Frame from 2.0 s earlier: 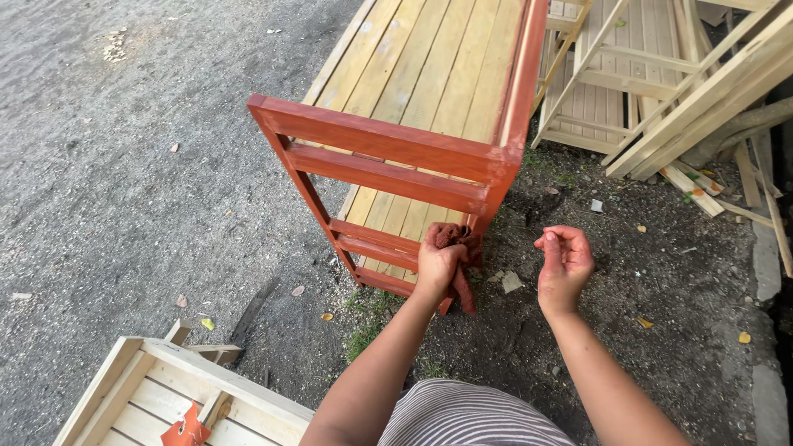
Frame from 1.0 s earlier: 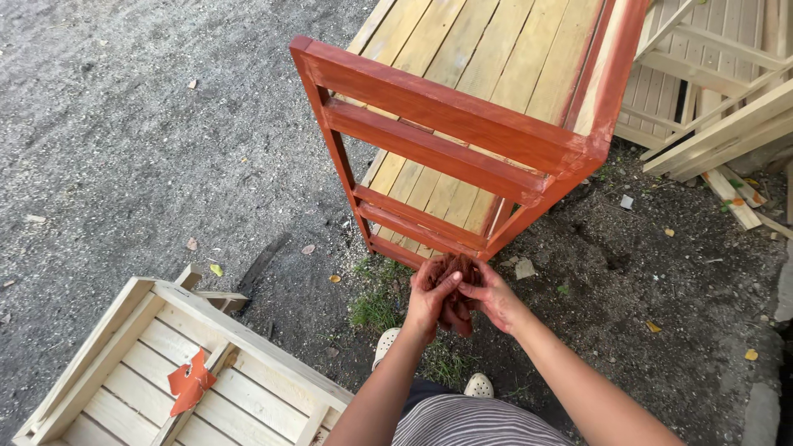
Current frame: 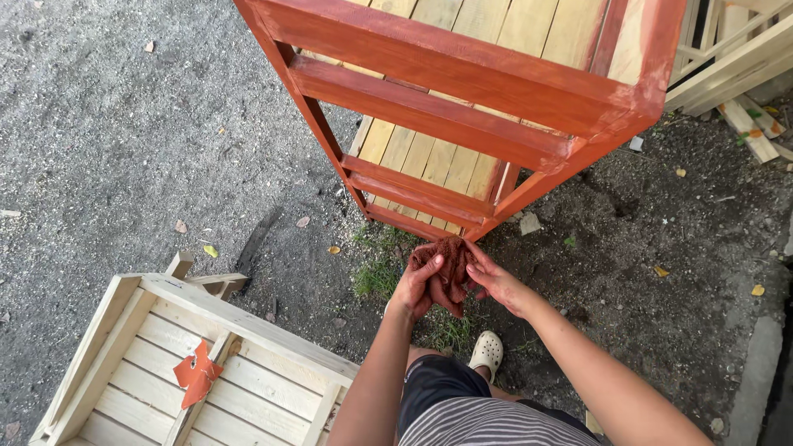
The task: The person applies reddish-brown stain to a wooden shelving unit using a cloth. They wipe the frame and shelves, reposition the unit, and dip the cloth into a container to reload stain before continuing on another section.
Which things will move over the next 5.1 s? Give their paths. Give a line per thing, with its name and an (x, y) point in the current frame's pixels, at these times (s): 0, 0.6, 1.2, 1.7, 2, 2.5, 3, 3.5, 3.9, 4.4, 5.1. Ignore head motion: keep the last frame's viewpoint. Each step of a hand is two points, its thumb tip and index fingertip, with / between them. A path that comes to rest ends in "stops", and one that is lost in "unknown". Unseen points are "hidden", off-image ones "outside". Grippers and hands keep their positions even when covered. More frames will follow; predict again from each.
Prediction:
reddish-brown stained cloth: (449, 264) (364, 163) (489, 215) (355, 172) (433, 198) (423, 200) (347, 202) (472, 237) (381, 210) (391, 188) (336, 178)
left hand: (437, 259)/(440, 247) (372, 169)/(370, 151) (489, 221)/(495, 203) (359, 172)/(355, 166) (444, 200)/(443, 194) (423, 208)/(428, 187) (346, 191)/(325, 174) (482, 235)/(472, 216) (396, 209)/(382, 196) (393, 187)/(395, 176) (339, 178)/(334, 165)
right hand: (466, 266)/(466, 240) (482, 281)/(470, 277) (503, 283)/(489, 279) (491, 294)/(479, 291) (485, 291)/(473, 287) (491, 296)/(481, 291) (476, 279)/(473, 264) (500, 275)/(494, 265) (507, 280)/(500, 274) (510, 293)/(502, 287) (491, 287)/(484, 281)

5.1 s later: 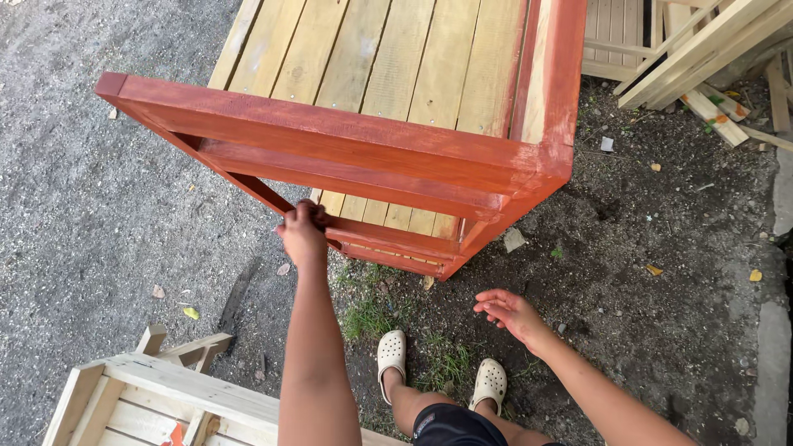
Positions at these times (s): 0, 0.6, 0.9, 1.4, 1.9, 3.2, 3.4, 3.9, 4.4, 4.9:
reddish-brown stained cloth: (315, 217) (436, 243) (372, 285) (407, 300) (410, 253) (316, 232) (332, 233) (432, 248) (340, 236) (311, 260)
left hand: (318, 216)/(311, 204) (435, 245)/(426, 226) (367, 283)/(344, 273) (404, 292)/(386, 279) (420, 250)/(398, 238) (321, 218)/(302, 211) (342, 227)/(331, 216) (442, 246)/(434, 234) (346, 233)/(333, 220) (304, 255)/(288, 251)
right hand: (484, 304)/(477, 299) (473, 308)/(465, 302) (475, 309)/(466, 304) (467, 305)/(457, 301) (478, 300)/(467, 294) (467, 317)/(456, 312) (471, 323)/(459, 317) (475, 310)/(463, 304) (485, 308)/(473, 302) (486, 304)/(474, 298)

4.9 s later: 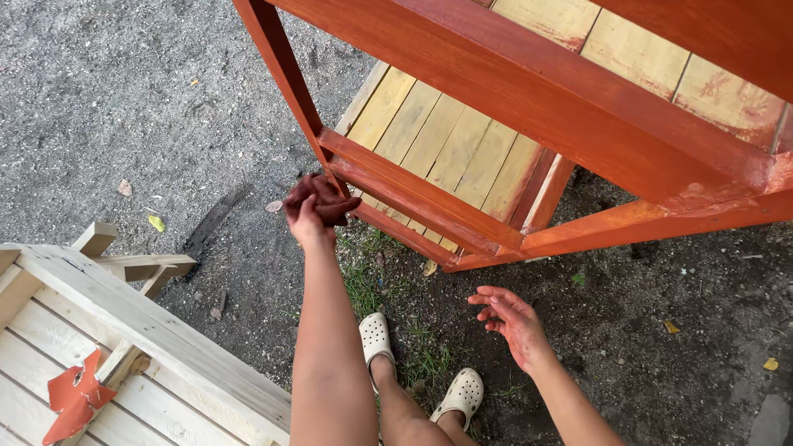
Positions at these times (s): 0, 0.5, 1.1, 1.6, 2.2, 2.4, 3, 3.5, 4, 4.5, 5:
reddish-brown stained cloth: (321, 199) (463, 264) (336, 192) (450, 242) (376, 258) (342, 219) (319, 204) (254, 332) outside outside hidden
left hand: (316, 191)/(298, 182) (461, 254)/(446, 233) (329, 183)/(309, 175) (441, 232)/(430, 220) (371, 237)/(359, 224) (332, 199)/(318, 186) (291, 159)/(311, 156) (211, 312)/(224, 303) outside outside (230, 392)/(229, 390)
right hand: (496, 300)/(483, 290) (511, 311)/(499, 301) (496, 317)/(486, 307) (516, 312)/(506, 302) (450, 252)/(436, 246) (425, 213)/(414, 208) (316, 169)/(328, 136) (231, 307)/(227, 287) outside (279, 445)/(274, 433) (256, 370)/(251, 362)

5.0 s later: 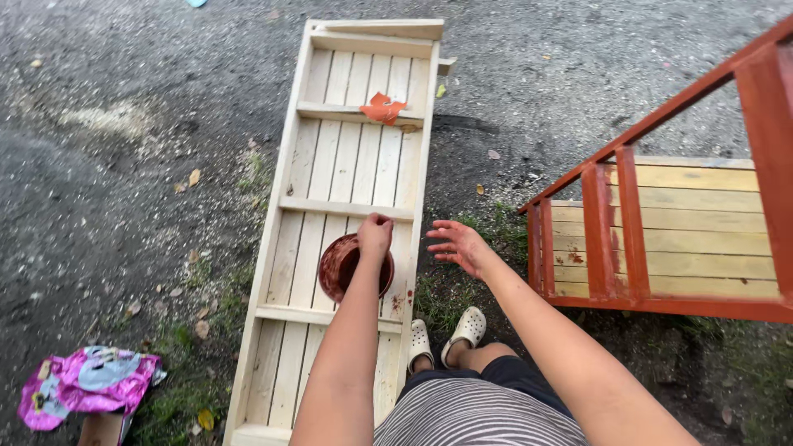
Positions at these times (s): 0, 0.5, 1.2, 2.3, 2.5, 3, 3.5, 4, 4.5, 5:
partly red-stained wooden shelving unit: (694, 223) (694, 223) (694, 223) (694, 223) (694, 223) (694, 223) outside outside outside outside
left hand: (392, 216)/(391, 215) (493, 142)/(506, 153) (607, 91)/(585, 93) outside outside outside outside outside outside outside
right hand: (435, 224)/(427, 218) (540, 162)/(524, 153) (655, 95)/(629, 99) outside outside (705, 442)/(677, 390) outside outside/(522, 428) outside outside

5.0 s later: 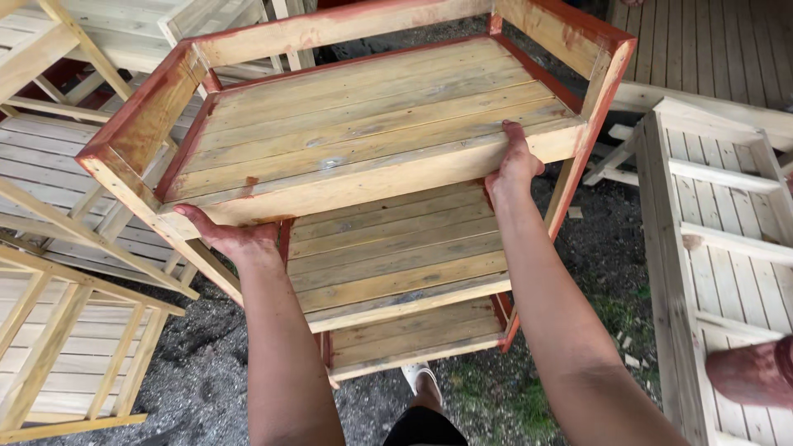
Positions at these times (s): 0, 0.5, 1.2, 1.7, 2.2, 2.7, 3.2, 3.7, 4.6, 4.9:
partly red-stained wooden shelving unit: (384, 204) (385, 175) (269, 242) (200, 324) (182, 348) (182, 324) (181, 336) (186, 325) stops
left hand: (179, 211)/(209, 176) (219, 187)/(221, 168) (60, 323)/(54, 300) outside outside outside outside outside outside/(136, 432) outside
right hand: (509, 120)/(527, 140) (497, 102)/(506, 102) (323, 93)/(330, 95) (204, 137)/(201, 138) (153, 165)/(158, 164) (162, 139)/(170, 140) (136, 165)/(162, 165) (113, 148)/(142, 149) (190, 304)/(202, 305) (219, 392)/(228, 387)

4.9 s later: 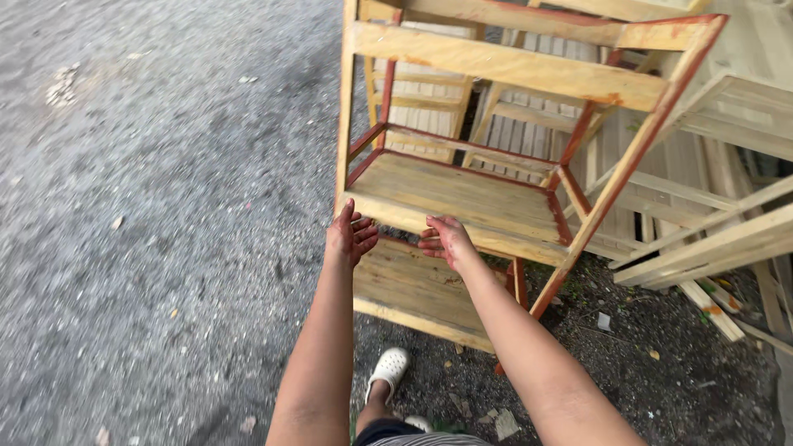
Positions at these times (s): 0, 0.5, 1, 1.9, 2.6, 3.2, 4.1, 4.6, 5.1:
left hand: (350, 191)/(361, 207) (142, 400)/(176, 396) outside outside outside outside outside outside outside
right hand: (421, 209)/(424, 216) (219, 366)/(228, 365) outside outside outside outside outside outside outside

